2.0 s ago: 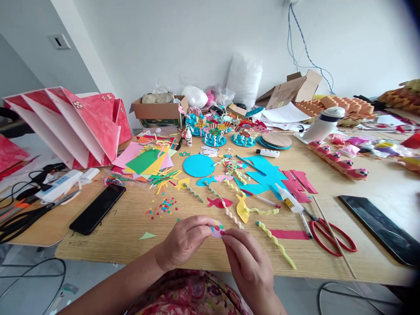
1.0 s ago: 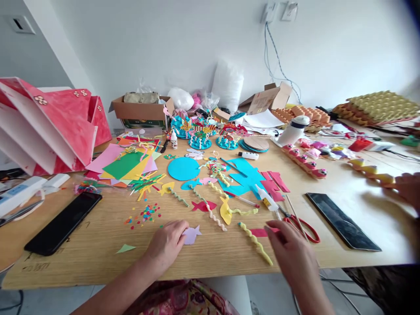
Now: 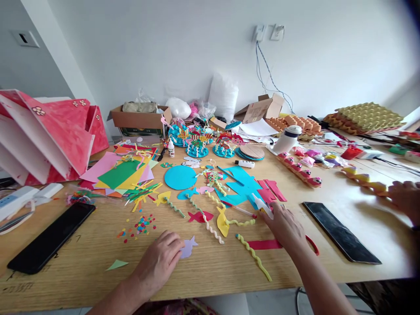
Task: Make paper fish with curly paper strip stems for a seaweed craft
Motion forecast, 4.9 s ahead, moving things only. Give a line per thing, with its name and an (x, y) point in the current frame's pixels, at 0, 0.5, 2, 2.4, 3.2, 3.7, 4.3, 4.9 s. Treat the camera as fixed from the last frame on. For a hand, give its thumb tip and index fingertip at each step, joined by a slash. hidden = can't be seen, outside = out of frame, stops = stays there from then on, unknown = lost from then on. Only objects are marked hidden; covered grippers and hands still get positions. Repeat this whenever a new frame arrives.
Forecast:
purple paper fish: (188, 248) (184, 249) (183, 276) (165, 250) (184, 254) (171, 233) (174, 235) (183, 259)
white glue bottle with yellow label: (264, 208) (279, 218) (227, 237) (222, 239) (234, 255) (234, 257) stops
left hand: (175, 249)/(185, 252) (177, 242)/(182, 240) (175, 304)/(187, 278) (162, 242)/(159, 251) (180, 263)/(181, 266) (165, 232)/(161, 235) (166, 238)/(163, 240) (176, 248)/(182, 255)
right hand: (261, 212)/(267, 210) (280, 230)/(283, 220) (236, 249)/(234, 237) (233, 251)/(229, 239) (243, 252)/(244, 243) (241, 256)/(240, 244) (243, 258)/(242, 247) (244, 258)/(244, 245)

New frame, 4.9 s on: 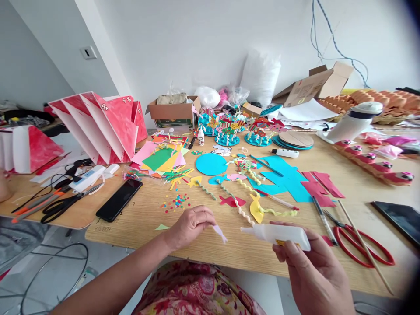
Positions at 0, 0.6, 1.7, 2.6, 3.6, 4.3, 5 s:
white glue bottle with yellow label: (281, 235) (248, 230) (229, 228) (226, 227) (239, 223) (229, 225) (225, 228)
left hand: (212, 222)/(217, 229) (210, 243)/(216, 244) (213, 251)/(220, 247) stops
right hand: (287, 240)/(286, 230) (245, 234)/(246, 224) (226, 232)/(228, 228) (222, 227)/(229, 234) (232, 226)/(233, 225) (222, 229)/(228, 232) (220, 228)/(224, 236)

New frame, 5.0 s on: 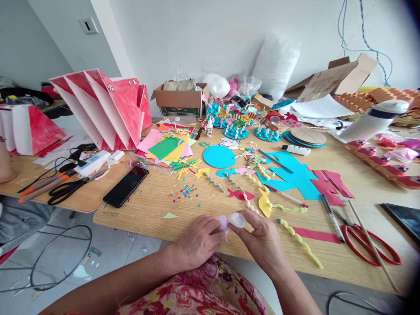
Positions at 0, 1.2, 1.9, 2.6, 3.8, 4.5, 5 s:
white glue bottle with yellow label: (237, 220) (248, 224) (238, 216) (236, 219) (247, 218) (239, 217) (239, 216)
right hand: (232, 220)/(235, 228) (240, 227)/(242, 223) (231, 220)/(238, 223) (233, 221)/(239, 229) (238, 221)/(239, 220) (229, 222)/(231, 220) (232, 220)/(236, 222)

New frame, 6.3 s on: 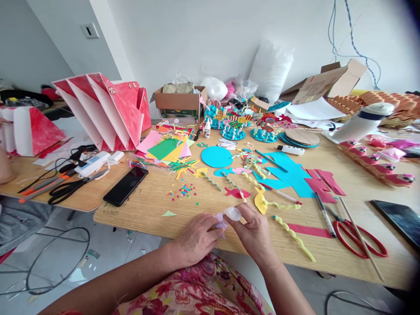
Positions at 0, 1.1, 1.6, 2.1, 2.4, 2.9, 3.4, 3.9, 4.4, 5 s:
white glue bottle with yellow label: (233, 214) (235, 212) (234, 212) (237, 214) (236, 215) (236, 212) (233, 213) (232, 213) (233, 213) (263, 213)
right hand: (228, 213)/(234, 223) (229, 213)/(234, 221) (228, 213)/(233, 220) (229, 215)/(235, 222) (228, 215)/(234, 222) (228, 215)/(235, 221) (227, 212)/(233, 221) (227, 213)/(233, 223) (228, 214)/(235, 225) (269, 209)/(268, 204)

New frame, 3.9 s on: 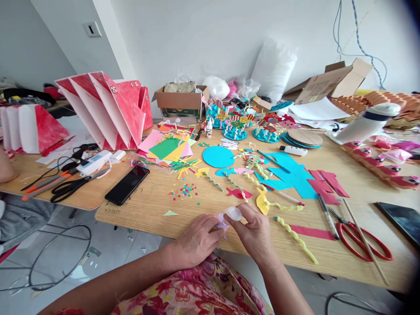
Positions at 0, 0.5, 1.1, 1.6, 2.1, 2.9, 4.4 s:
white glue bottle with yellow label: (234, 214) (235, 214) (265, 214) (363, 193) (357, 198) stops
yellow curly paper strip with green tip: (297, 238) (297, 238) (297, 238) (297, 238) (297, 238) (294, 226) (235, 225)
left hand: (219, 239)/(227, 234) (218, 240)/(226, 233) (217, 239)/(227, 233) (211, 234)/(226, 233) (211, 234)/(224, 232) (213, 236)/(225, 232) (218, 236)/(227, 232)
right hand: (229, 213)/(235, 224) (230, 214)/(237, 226) (271, 210)/(271, 205) (364, 197)/(377, 195) (357, 199)/(370, 204) (296, 228)/(300, 238) (244, 225)/(239, 230)

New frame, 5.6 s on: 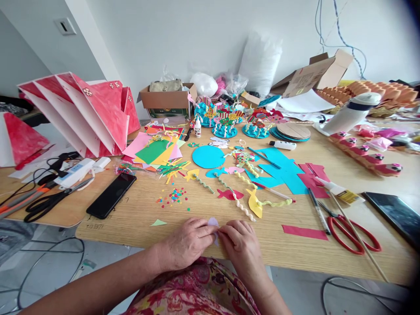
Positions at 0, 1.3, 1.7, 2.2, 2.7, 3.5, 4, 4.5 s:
left hand: (211, 244)/(218, 240) (211, 234)/(219, 230) (209, 232)/(220, 229) (211, 234)/(219, 230) (204, 233)/(215, 230) (198, 228)/(203, 215) (209, 224)/(212, 213) (211, 218)/(218, 210)

